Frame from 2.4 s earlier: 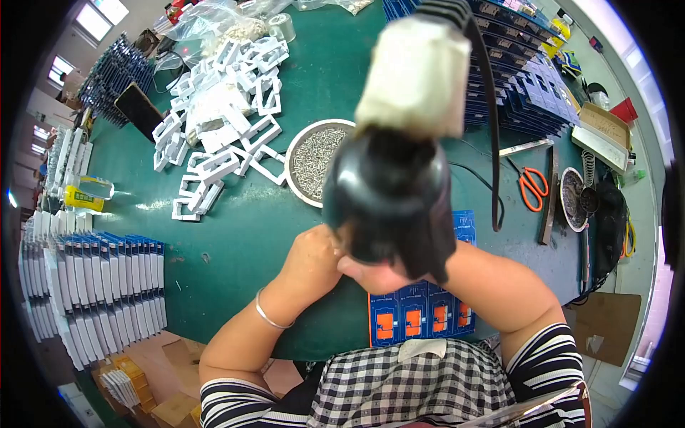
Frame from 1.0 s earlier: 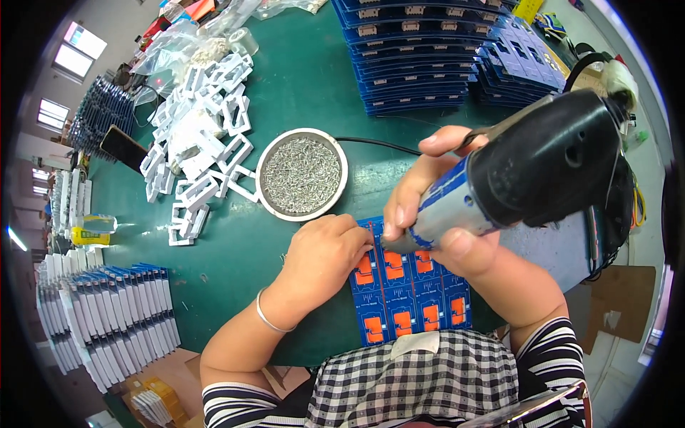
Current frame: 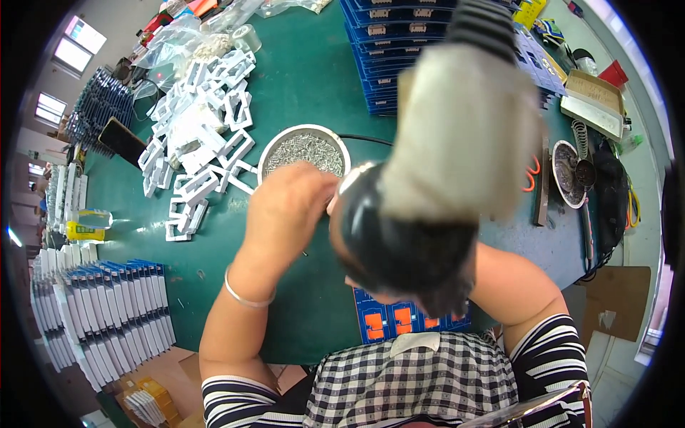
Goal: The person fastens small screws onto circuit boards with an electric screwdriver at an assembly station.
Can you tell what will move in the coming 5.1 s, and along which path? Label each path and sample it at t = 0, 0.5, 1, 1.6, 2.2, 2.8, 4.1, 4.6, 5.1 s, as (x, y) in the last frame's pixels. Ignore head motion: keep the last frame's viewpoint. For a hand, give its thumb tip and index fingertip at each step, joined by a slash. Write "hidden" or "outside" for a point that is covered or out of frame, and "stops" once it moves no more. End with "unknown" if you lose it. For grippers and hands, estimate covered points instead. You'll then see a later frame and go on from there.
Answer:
blue and black electric screwdriver: (401, 230) (519, 156) (526, 189) (507, 189) (463, 203) (473, 145) (550, 186) (519, 194) (407, 180)
left hand: (327, 193)/(329, 184) (307, 164)/(304, 159) (369, 244)/(368, 238) (370, 241)/(372, 233) (364, 241)/(369, 231) (310, 170)/(309, 167) (389, 239)/(390, 234) (391, 239)/(391, 231) (333, 181)/(329, 149)
right hand: (346, 284)/(314, 196) (525, 175)/(473, 97) (496, 230)/(465, 130) (427, 267)/(424, 150) (379, 280)/(367, 166) (427, 204)/(404, 130) (503, 230)/(476, 120) (437, 250)/(433, 152) (384, 246)/(410, 158)

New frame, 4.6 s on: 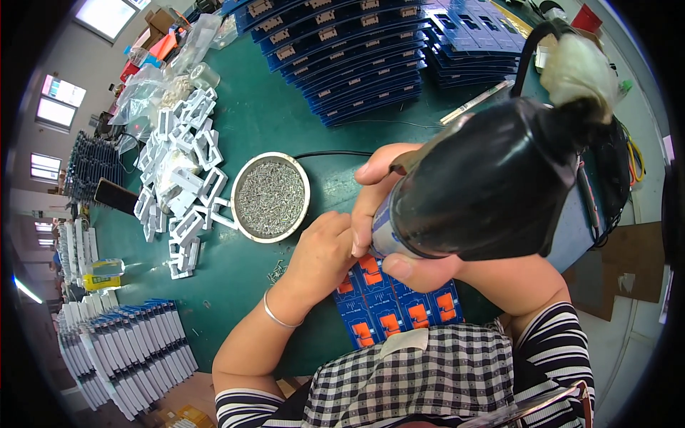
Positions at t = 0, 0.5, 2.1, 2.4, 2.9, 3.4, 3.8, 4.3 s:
blue and black electric screwdriver: (466, 193) (326, 208) (518, 170) (522, 169) (523, 197) (475, 206) (403, 242) (413, 187)
left hand: (365, 248)/(363, 241) (296, 204)/(284, 176) (367, 243)/(369, 236) (368, 246)/(368, 234) (372, 248)/(372, 236) (369, 248)/(371, 235) (361, 240)/(353, 207) (332, 229)/(329, 225)
right hand: (374, 271)/(356, 169) (326, 271)/(310, 192) (483, 215)/(453, 130) (489, 218)/(458, 131) (427, 266)/(426, 150) (385, 273)/(375, 166) (364, 291)/(344, 194) (350, 264)/(337, 189)

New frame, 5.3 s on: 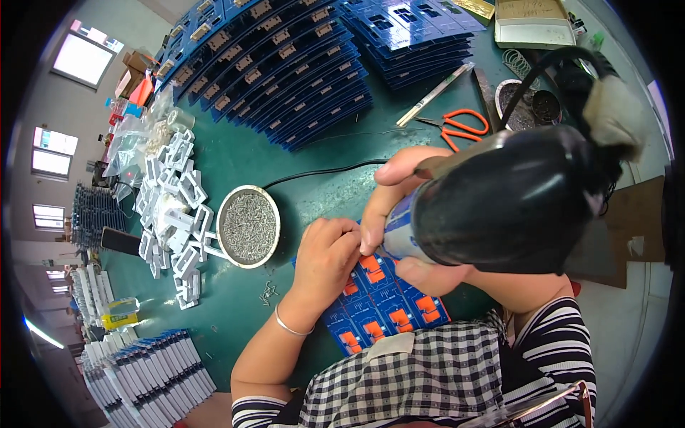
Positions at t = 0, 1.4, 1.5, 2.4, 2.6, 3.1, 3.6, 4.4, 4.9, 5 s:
blue and black electric screwdriver: (476, 211) (512, 154) (528, 164) (485, 189) (463, 187) (360, 203) (378, 185) (528, 160) (538, 162) (541, 160)
left hand: (363, 248)/(362, 240) (244, 225)/(242, 222) (256, 224)/(254, 221) (368, 244)/(365, 236) (368, 245)/(365, 236) (356, 242)/(358, 224) (255, 220)/(251, 210) (234, 218)/(233, 214) (382, 238)/(386, 230) (383, 241)/(385, 232)
right hand: (431, 254)/(427, 142) (520, 184)/(470, 105) (534, 189)/(488, 106) (428, 244)/(418, 135) (394, 248)/(384, 144) (343, 269)/(325, 193) (339, 268)/(324, 187) (516, 186)/(487, 123) (526, 190)/(498, 122) (532, 188)/(501, 120)

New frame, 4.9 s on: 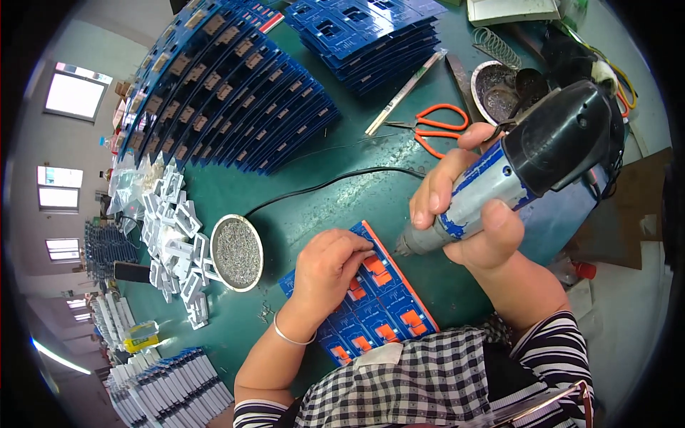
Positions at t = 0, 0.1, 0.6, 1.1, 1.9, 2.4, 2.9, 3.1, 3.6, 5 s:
blue and black electric screwdriver: (512, 169) (516, 165) (516, 179) (512, 180) (429, 193) (372, 159) (512, 156) (516, 152) (515, 157) (466, 200)
left hand: (364, 253)/(366, 246) (366, 255)/(365, 247) (369, 249)/(365, 240) (373, 248)/(367, 242) (366, 249)/(366, 238) (250, 243)/(245, 233) (247, 249)/(243, 245) (235, 249)/(231, 247) (341, 254)/(344, 247) (368, 244)/(368, 232)
right hand: (495, 209)/(461, 123) (501, 206)/(465, 120) (456, 247)/(442, 132) (438, 252)/(425, 136) (352, 288)/(328, 176) (322, 266)/(311, 191) (485, 194)/(464, 99) (493, 179)/(472, 101) (499, 185)/(472, 107) (382, 266)/(380, 154)

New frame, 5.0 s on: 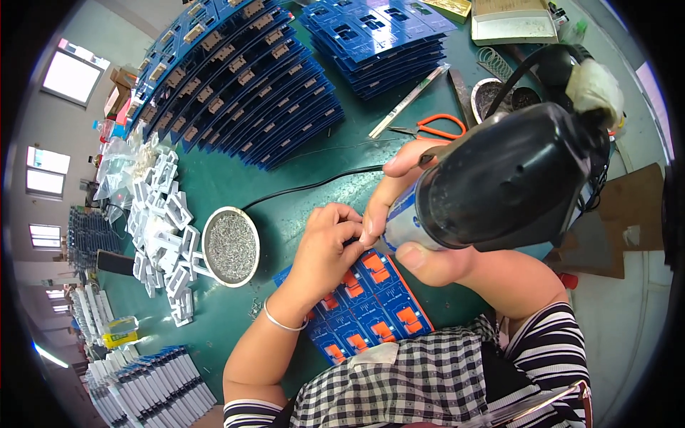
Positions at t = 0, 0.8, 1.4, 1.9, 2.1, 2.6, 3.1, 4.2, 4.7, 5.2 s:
blue and black electric screwdriver: (476, 193) (444, 200) (519, 159) (536, 170) (519, 169) (510, 173) (518, 172) (301, 363) (279, 355) (305, 341)
left hand: (365, 243)/(367, 231) (354, 240)/(360, 219) (355, 205)/(345, 202) (363, 210)/(350, 207) (366, 204)/(354, 206) (361, 201)/(348, 203) (347, 214)/(361, 211) (314, 322)/(308, 318) (317, 324)/(309, 320) (319, 327)/(312, 323)
right hand: (400, 251)/(400, 149) (355, 278)/(349, 170) (514, 155)/(495, 108) (554, 167)/(531, 119) (524, 170)/(503, 118) (523, 171)/(499, 118) (537, 166)/(507, 120) (319, 405)/(274, 293) (290, 392)/(252, 278) (320, 388)/(280, 261)

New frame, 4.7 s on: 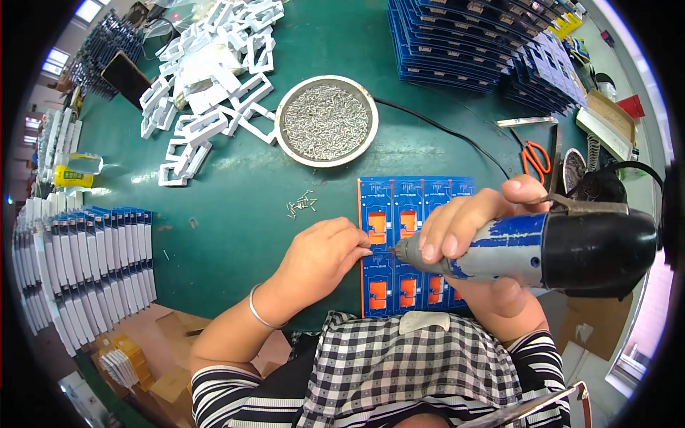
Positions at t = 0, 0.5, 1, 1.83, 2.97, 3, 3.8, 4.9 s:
blue and black electric screwdriver: (530, 251) (548, 243) (502, 262) (464, 276) (572, 278) (578, 282) (573, 254) (521, 270)
left hand: (362, 253)/(361, 244) (360, 258)/(360, 250) (369, 255)/(364, 246) (371, 258)/(370, 241) (330, 116)/(331, 104) (330, 115)/(330, 104) (372, 252)/(378, 245) (385, 253)/(387, 242)
right hand: (517, 302)/(508, 161) (531, 301)/(541, 167) (457, 321)/(486, 179) (404, 312)/(437, 201) (591, 315)/(605, 197) (592, 328)/(614, 212) (569, 298)/(563, 189) (449, 304)/(486, 187)

